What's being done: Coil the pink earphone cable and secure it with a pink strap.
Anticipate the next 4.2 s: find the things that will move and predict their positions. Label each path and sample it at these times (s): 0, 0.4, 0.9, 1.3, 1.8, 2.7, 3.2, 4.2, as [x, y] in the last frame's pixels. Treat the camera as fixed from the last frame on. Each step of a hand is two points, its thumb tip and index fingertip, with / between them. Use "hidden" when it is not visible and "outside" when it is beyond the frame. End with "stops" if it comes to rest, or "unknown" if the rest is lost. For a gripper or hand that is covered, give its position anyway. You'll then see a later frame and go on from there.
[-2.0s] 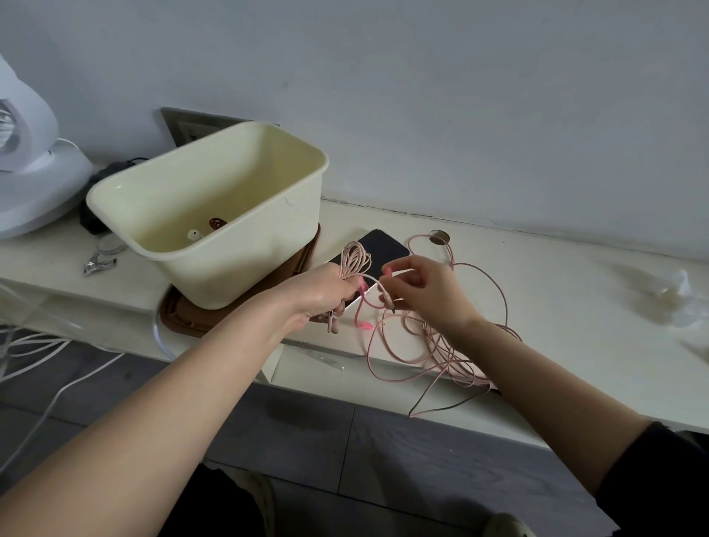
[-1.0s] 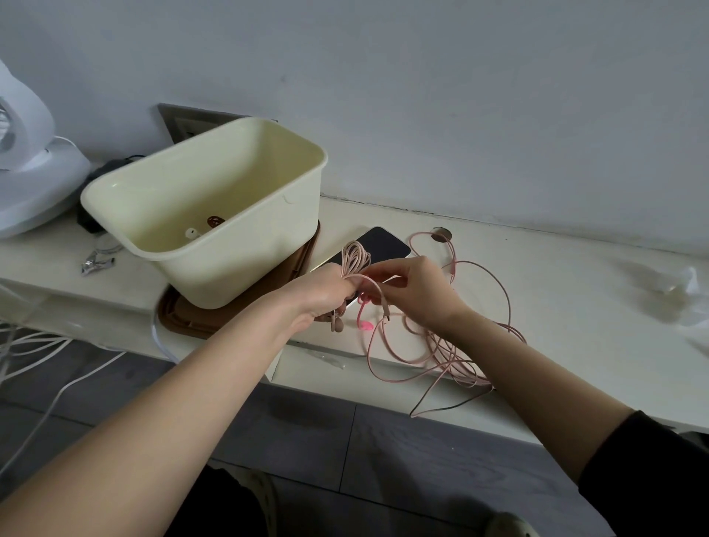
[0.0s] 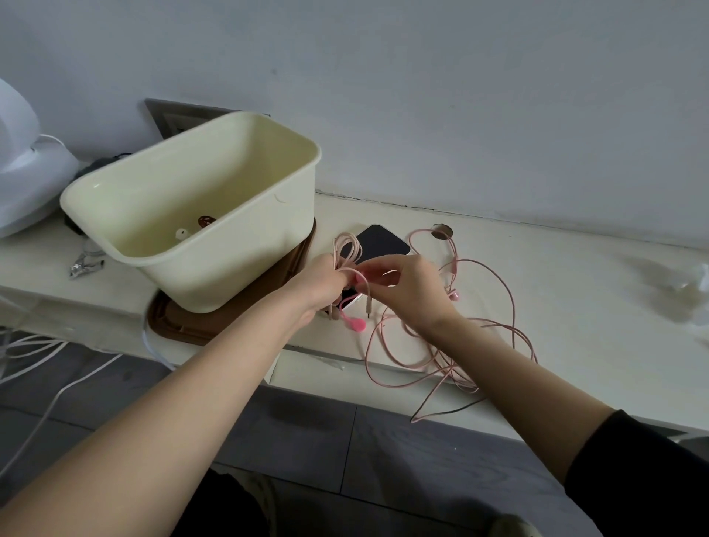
pale pink earphone cable: [343, 268] [344, 268] [347, 272] [347, 271] [346, 269] [338, 263] [371, 315] [402, 410]
pink strap with round ends: [348, 300] [349, 300] [350, 303] [349, 304] [358, 295] [363, 297] [386, 281] [404, 351]
left hand: [351, 271]/[356, 282] [350, 273]/[358, 279] [353, 274]/[357, 290] [350, 271]/[349, 289] [348, 269]/[358, 279] [339, 265]/[345, 277] [381, 303]/[389, 329] [434, 406]/[443, 437]
right hand: [355, 285]/[353, 269] [356, 284]/[357, 269] [357, 287]/[357, 276] [359, 280]/[359, 272] [372, 269]/[360, 273] [352, 264]/[346, 275] [391, 251]/[397, 259] [410, 345]/[422, 326]

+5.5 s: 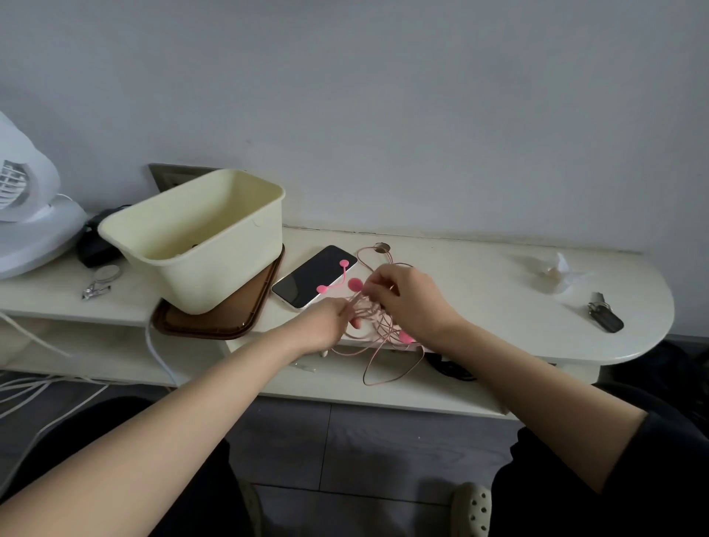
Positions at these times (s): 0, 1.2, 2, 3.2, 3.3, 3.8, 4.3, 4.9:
pale pink earphone cable: [363, 314] [362, 326] [356, 330] [361, 333] [355, 331] [359, 302] [366, 301] [373, 290]
pink strap with round ends: [359, 290] [355, 295] hidden [354, 330] [351, 329] [359, 306] [366, 306] [371, 294]
left hand: [354, 301]/[357, 328] [357, 314]/[359, 316] [341, 326]/[351, 330] [338, 323]/[346, 331] [338, 317]/[345, 333] [344, 296]/[361, 313] [356, 302]/[369, 314] [370, 290]/[375, 287]
right hand: [363, 283]/[365, 292] [369, 290]/[370, 294] [365, 316]/[360, 312] [358, 300]/[361, 304] [359, 306]/[357, 314] [372, 307]/[370, 312] [368, 313]/[373, 312] [365, 306]/[369, 313]

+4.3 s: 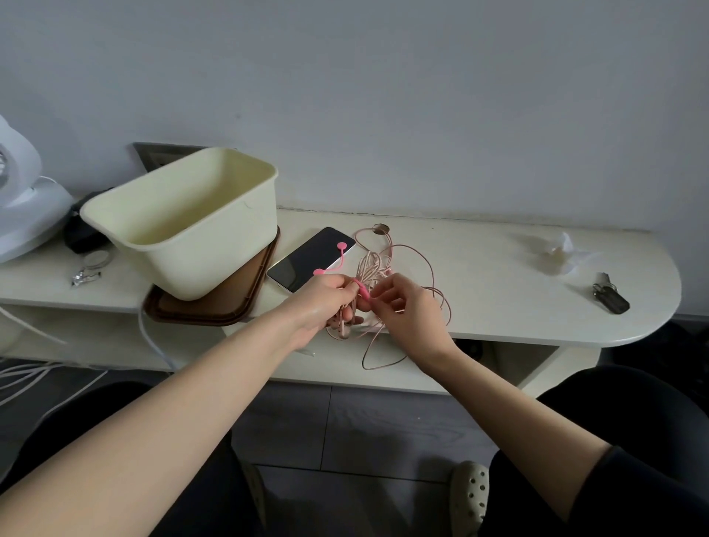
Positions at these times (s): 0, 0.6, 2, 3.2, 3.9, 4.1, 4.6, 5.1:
pale pink earphone cable: [363, 286] [371, 274] [350, 315] [359, 317] [365, 316] [365, 316] [383, 329] [376, 317]
pink strap with round ends: [363, 290] [369, 278] [352, 306] [355, 297] [364, 298] [366, 298] [379, 321] [360, 322]
left hand: [353, 286]/[367, 299] [367, 274]/[373, 271] [343, 314]/[351, 329] [360, 307]/[359, 321] [367, 309]/[365, 322] [365, 311]/[362, 316] [367, 315]/[391, 311] [335, 307]/[364, 294]
right hand: [366, 297]/[371, 297] [363, 291]/[367, 297] [356, 310]/[351, 301] [358, 289]/[357, 284] [366, 292]/[366, 292] [367, 288]/[365, 286] [384, 309]/[388, 317] [379, 288]/[366, 283]

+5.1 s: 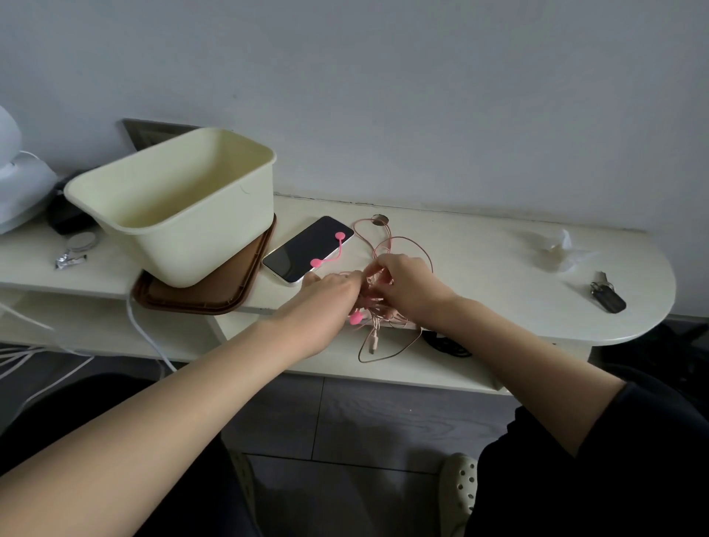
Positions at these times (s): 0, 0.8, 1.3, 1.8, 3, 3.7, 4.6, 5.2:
pale pink earphone cable: [376, 310] [352, 305] [349, 301] [353, 295] [358, 280] [360, 273] [359, 281] [374, 273]
pink strap with round ends: [359, 314] [359, 300] [355, 293] [358, 293] [362, 275] [367, 261] [365, 276] [374, 261]
left hand: [334, 299]/[364, 287] [361, 288]/[361, 317] [356, 285]/[361, 301] [356, 288]/[363, 304] [367, 261]/[376, 261] [368, 259]/[377, 263] [374, 258]/[372, 268] [371, 262]/[374, 262]
right hand: [379, 280]/[366, 275] [359, 295]/[364, 285] [356, 294]/[355, 285] [364, 288]/[352, 283] [366, 275]/[363, 264] [367, 258]/[368, 261] [366, 275]/[363, 272] [377, 270]/[376, 262]

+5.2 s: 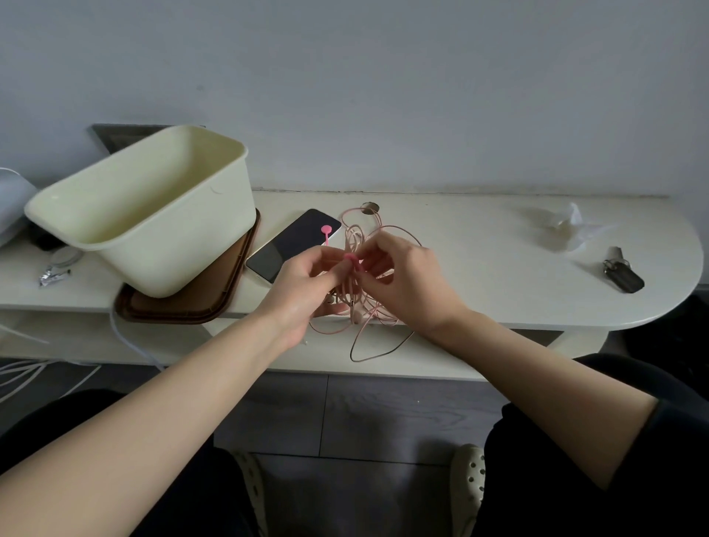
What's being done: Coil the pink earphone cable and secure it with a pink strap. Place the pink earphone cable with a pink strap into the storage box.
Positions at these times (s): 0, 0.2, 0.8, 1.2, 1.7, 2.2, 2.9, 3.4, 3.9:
pale pink earphone cable: [353, 271] [353, 269] [354, 277] [360, 280] [364, 283] [361, 276] [357, 274] [287, 230] [155, 166]
pink strap with round ends: [352, 259] [354, 261] [353, 267] [359, 267] [363, 272] [365, 264] [363, 266] [297, 222] [160, 154]
left hand: [350, 260]/[353, 260] [350, 261]/[355, 263] [352, 265]/[352, 267] [355, 266]/[364, 271] [355, 279]/[364, 275] [357, 267]/[355, 263] [356, 265]/[361, 268] [281, 227]/[268, 208] [143, 229]/[139, 211]
right hand: [356, 268]/[355, 260] [365, 259]/[364, 251] [357, 270]/[355, 262] [356, 279]/[367, 267] [363, 278]/[368, 274] [368, 265]/[366, 260] [370, 264]/[365, 260] [280, 216]/[289, 260] [145, 156]/[160, 161]

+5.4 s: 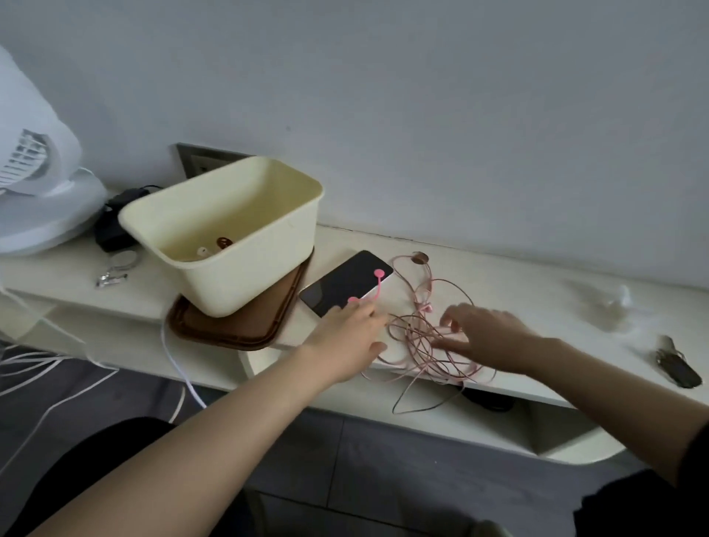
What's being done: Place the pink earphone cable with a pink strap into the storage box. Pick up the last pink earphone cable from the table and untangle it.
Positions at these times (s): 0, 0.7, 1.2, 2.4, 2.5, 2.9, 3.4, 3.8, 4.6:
darker pink earphone cable: [427, 341] [435, 330] [430, 335] [464, 344] [464, 356] [439, 391] [419, 399] [455, 426] [481, 411]
left hand: [387, 337]/[390, 314] [389, 336]/[390, 323] [396, 337]/[395, 331] [431, 301]/[443, 318] [455, 305]/[466, 322] [452, 319]/[451, 336] [403, 363]/[414, 403] [553, 277]/[570, 307] [398, 254]/[452, 337]
right hand: [428, 339]/[439, 323] [470, 326]/[443, 307] [426, 336]/[429, 325] [515, 286]/[507, 288] [503, 295]/[498, 277] [531, 298]/[495, 309] [695, 263]/[636, 265] [501, 357]/[482, 341] [492, 310]/[497, 360]

